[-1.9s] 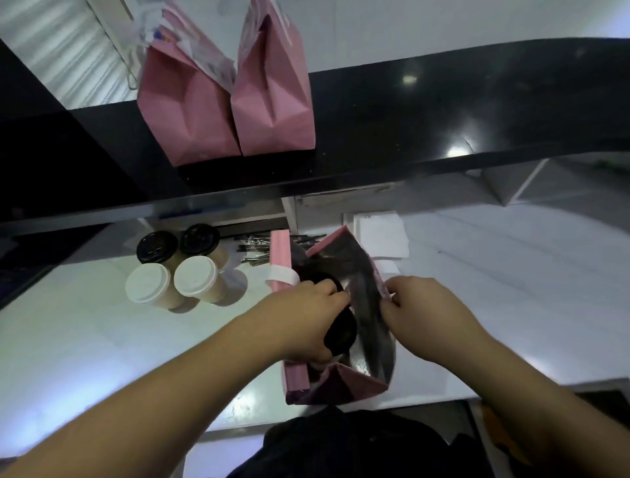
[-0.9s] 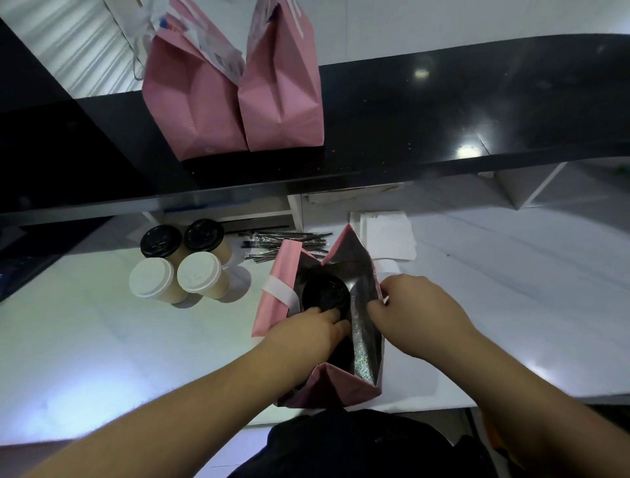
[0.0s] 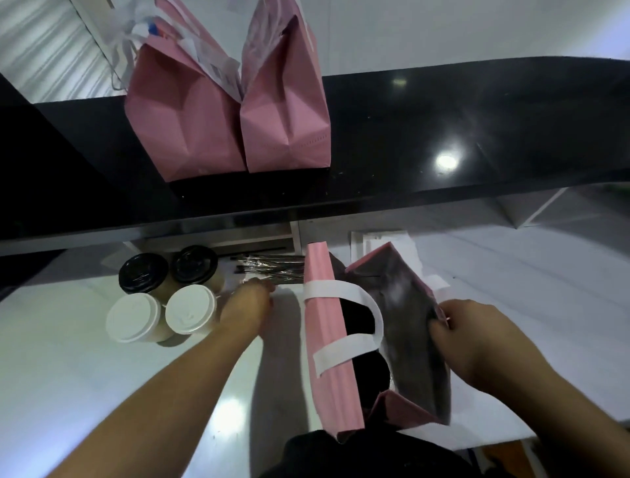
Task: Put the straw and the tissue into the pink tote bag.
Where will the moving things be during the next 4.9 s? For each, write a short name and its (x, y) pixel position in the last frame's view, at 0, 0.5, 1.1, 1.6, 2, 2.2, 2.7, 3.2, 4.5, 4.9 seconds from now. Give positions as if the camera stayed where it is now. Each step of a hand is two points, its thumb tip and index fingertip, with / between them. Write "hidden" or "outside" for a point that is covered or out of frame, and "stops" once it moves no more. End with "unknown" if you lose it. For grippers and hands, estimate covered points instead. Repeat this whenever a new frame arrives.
pink tote bag: (376, 340) (375, 337) (372, 338) (373, 340) (389, 354) (385, 353) (374, 354) (372, 353) (374, 330) (373, 327)
wrapped black straws: hidden (295, 291) (293, 300) (306, 233) (388, 320) (345, 375) stops
left hand: (262, 299)/(273, 286) (286, 287)/(291, 281) (274, 311)/(275, 310) (325, 254)/(329, 239) (410, 309)/(410, 300) (379, 308)/(389, 291) (372, 447)/(357, 388) (281, 336)/(296, 335) (297, 286)/(309, 287) (298, 284)/(311, 286)
right hand: (432, 312)/(443, 342) (429, 315)/(433, 337) (419, 315)/(432, 343) (416, 319)/(432, 343) (432, 321)/(434, 338) (425, 323)/(423, 329) (383, 260)/(377, 226) (426, 288)/(419, 292) (386, 282)/(383, 266) (395, 274)/(391, 268)

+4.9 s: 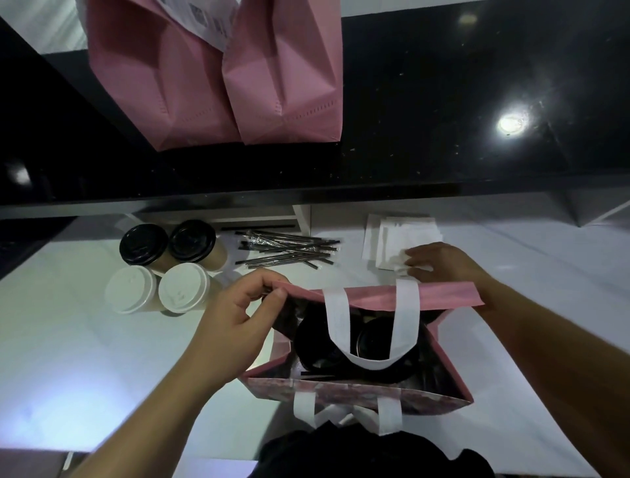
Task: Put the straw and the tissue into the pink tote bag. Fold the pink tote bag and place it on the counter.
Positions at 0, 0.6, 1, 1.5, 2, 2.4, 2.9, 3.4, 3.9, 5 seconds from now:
pink tote bag: (358, 347) (359, 353) (359, 360) (354, 376) (348, 378) (349, 407) (357, 384) (359, 385) (359, 386) (364, 395)
white tissue: (413, 239) (458, 233) (542, 283) (332, 373) (336, 355) (346, 390) (346, 390) hidden hidden hidden
left hand: (278, 288)/(294, 289) (274, 283)/(288, 283) (269, 275)/(281, 280) (274, 266)/(285, 274) (273, 269)/(284, 276) (275, 302)/(273, 284) (285, 380)/(300, 342) (287, 364)/(281, 305) (292, 369)/(291, 355) (353, 354)/(367, 333)
right hand: (411, 270)/(407, 261) (488, 223)/(474, 226) (607, 262)/(574, 262) (342, 351)/(350, 363) (348, 379)/(355, 376) (419, 403)/(411, 385) (424, 378)/(409, 352) (425, 363)/(431, 327) (425, 373)/(435, 358) (375, 355)/(368, 344)

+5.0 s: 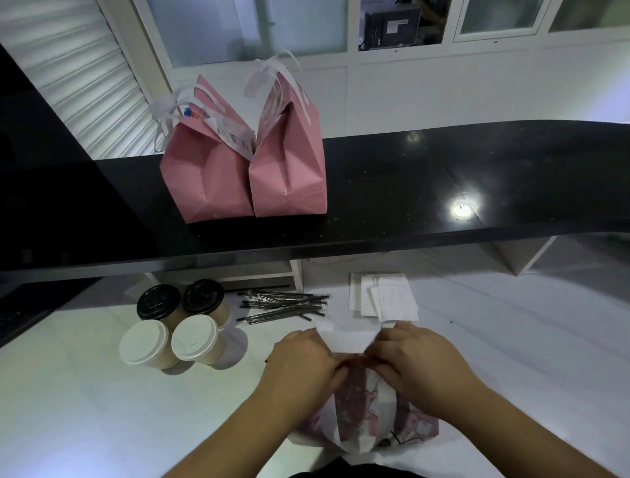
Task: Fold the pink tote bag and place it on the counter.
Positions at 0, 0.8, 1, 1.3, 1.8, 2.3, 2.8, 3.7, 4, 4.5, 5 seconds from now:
pink tote bag: (359, 394) (356, 389) (358, 390) (362, 388) (414, 278) (401, 139) (366, 144) (368, 154) stops
left hand: (348, 364)/(357, 349) (286, 365)/(296, 357) (292, 355)/(301, 347) (292, 344)/(299, 327) (325, 258)/(324, 244) (378, 170)/(363, 143) (357, 172)/(336, 150) (423, 324)/(416, 283) outside/(616, 413) unknown
right hand: (365, 362)/(359, 358) (426, 372)/(417, 368) (408, 396)/(393, 348) (401, 370)/(390, 365) (463, 208)/(478, 233) (429, 72)/(436, 81) (377, 99)/(384, 105) (466, 346)/(491, 318) outside unknown

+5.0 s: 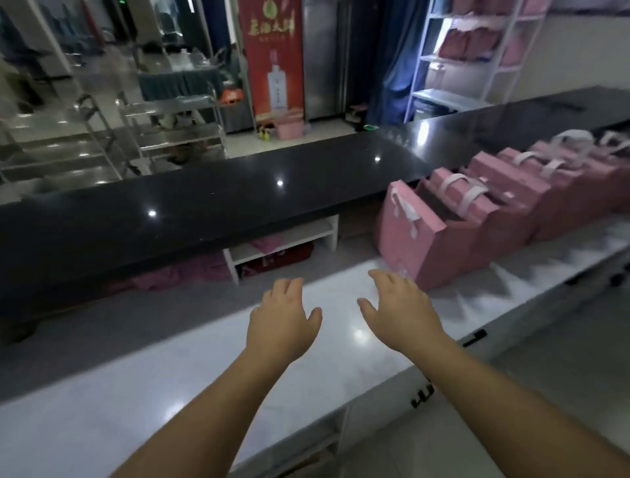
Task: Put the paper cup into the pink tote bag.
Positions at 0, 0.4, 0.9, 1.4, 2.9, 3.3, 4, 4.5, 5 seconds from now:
pink tote bag: (421, 237) (421, 237) (421, 242) (407, 241) outside hidden hidden hidden hidden
left hand: (318, 304)/(300, 275) (399, 235)/(386, 219) (431, 207)/(395, 199) (382, 210)/(376, 218) unknown
right hand: (362, 296)/(373, 272) (446, 235)/(452, 226) (441, 201)/(441, 198) (431, 208)/(430, 207) unknown

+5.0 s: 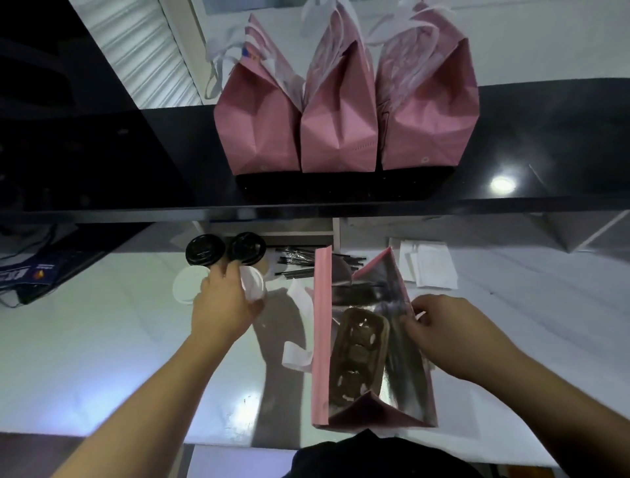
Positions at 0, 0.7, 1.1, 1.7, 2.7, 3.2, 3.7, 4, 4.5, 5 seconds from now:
pink tote bag: (369, 340) (374, 343) (373, 340) (370, 341) (370, 340) (367, 340) (370, 337) (378, 359) (373, 341) (364, 337)
paper cup with white lid: (248, 284) (381, 315) (376, 317) (378, 318) (369, 309) stops
paper cup with white lid: (189, 285) (189, 285) (189, 285) (189, 285) (189, 285) (204, 286) (219, 243) (376, 296) (381, 371) (373, 379)
left hand: (266, 298)/(238, 268) (375, 325)/(383, 287) (372, 316)/(376, 286) (369, 331)/(369, 291) (263, 246)/(263, 237) (216, 292)/(189, 273) (224, 266)/(193, 209) (373, 328)/(387, 244) (371, 374)/(388, 341) (359, 365)/(388, 339)
right hand: (395, 305)/(404, 324) (417, 313)/(427, 337) (424, 314)/(433, 336) (419, 311)/(430, 335) (407, 311)/(415, 334) (395, 311)/(400, 327) (397, 307)/(405, 328) (405, 308)/(415, 328) (429, 318)/(434, 340) (429, 323)/(442, 345)

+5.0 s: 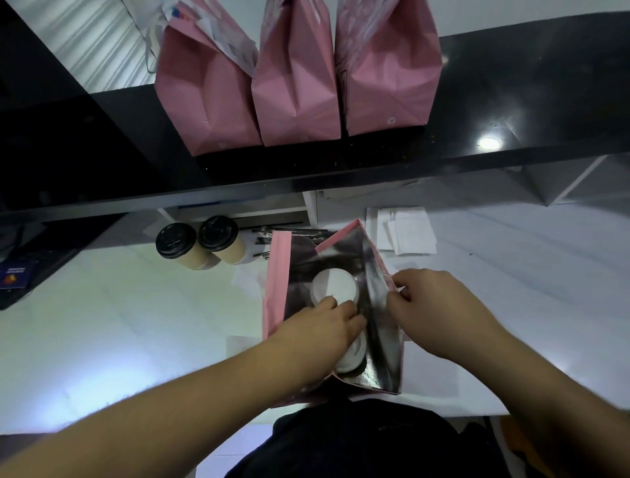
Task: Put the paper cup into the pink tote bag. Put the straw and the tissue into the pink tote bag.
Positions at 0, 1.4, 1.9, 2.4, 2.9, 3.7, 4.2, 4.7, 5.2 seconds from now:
pink tote bag: (333, 310) (366, 308) (369, 309) (367, 307) (362, 305) (360, 312) (350, 313) (336, 312) (345, 308)
paper cup with white lid: (349, 350) (339, 329) stops
wrapped black straws: hidden hidden (304, 262) (307, 275) (265, 244) (377, 329) (377, 329) (377, 329) hidden
left hand: (334, 338)/(363, 310) (273, 263)/(286, 260) (277, 263)/(288, 254) (284, 274)/(289, 274) (263, 256)/(269, 249) (378, 296)/(384, 289) (315, 346)/(302, 320) (270, 316)/(280, 316) (278, 239)/(288, 244)
right hand: (397, 290)/(410, 310) (403, 274)/(408, 291) (404, 277)/(404, 284) (402, 276)/(402, 285) (393, 273)/(405, 298) (403, 288)/(413, 300) (386, 248)/(391, 238) (393, 237)/(394, 243) (405, 317)/(403, 322)

